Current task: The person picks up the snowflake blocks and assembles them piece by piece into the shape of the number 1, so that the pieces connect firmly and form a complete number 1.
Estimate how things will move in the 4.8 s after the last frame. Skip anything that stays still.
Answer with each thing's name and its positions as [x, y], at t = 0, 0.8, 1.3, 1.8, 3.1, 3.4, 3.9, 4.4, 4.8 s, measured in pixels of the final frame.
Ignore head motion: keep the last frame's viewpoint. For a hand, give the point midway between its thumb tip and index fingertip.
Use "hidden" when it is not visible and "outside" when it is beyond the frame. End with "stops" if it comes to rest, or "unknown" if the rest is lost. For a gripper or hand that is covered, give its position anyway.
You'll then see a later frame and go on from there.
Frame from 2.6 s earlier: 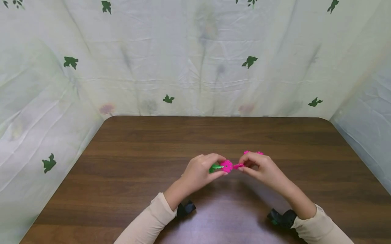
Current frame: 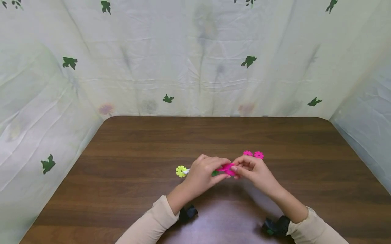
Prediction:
multicolored snowflake block chain: [214, 174] [206, 164] [206, 164] [207, 164] [212, 171] [211, 171] [214, 172] [207, 164] [204, 162]
pink snowflake block: [231, 169] [221, 159] [222, 158] [222, 159] [228, 166] [226, 165] [222, 169] [214, 162] [211, 160]
pink snowflake block: [258, 155] [258, 155] [260, 157] [256, 155] [237, 164] [235, 163] [229, 169] [221, 161] [218, 158]
left hand: [225, 170] [215, 160] [215, 159] [215, 160] [222, 168] [222, 166] [224, 169] [215, 161] [213, 158]
right hand: [227, 168] [249, 150] [252, 156] [248, 154] [231, 167] [230, 166] [225, 168] [239, 151] [241, 155]

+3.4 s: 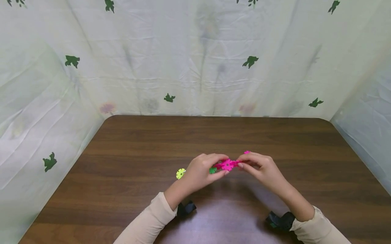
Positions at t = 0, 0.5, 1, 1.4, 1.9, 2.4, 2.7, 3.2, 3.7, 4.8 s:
multicolored snowflake block chain: [213, 170] [215, 171] [208, 163] [206, 162] [206, 161] [209, 163] [212, 167] [214, 170] [216, 171] [227, 176]
pink snowflake block: [227, 165] [224, 169] [215, 161] [213, 159] [213, 158] [216, 161] [218, 164] [221, 168] [222, 169] [234, 154]
pink snowflake block: [237, 162] [231, 168] [223, 160] [221, 157] [221, 156] [223, 160] [226, 163] [229, 166] [230, 168] [237, 146]
pink snowflake block: [247, 153] [247, 153] [247, 153] [247, 153] [254, 160] [247, 157] [242, 160] [239, 165] [238, 167] [242, 140]
left hand: [223, 166] [225, 168] [217, 160] [214, 158] [215, 157] [217, 160] [221, 164] [224, 168] [224, 170] [221, 166]
right hand: [232, 165] [227, 168] [240, 151] [242, 155] [244, 161] [241, 157] [237, 163] [233, 168] [226, 168] [232, 142]

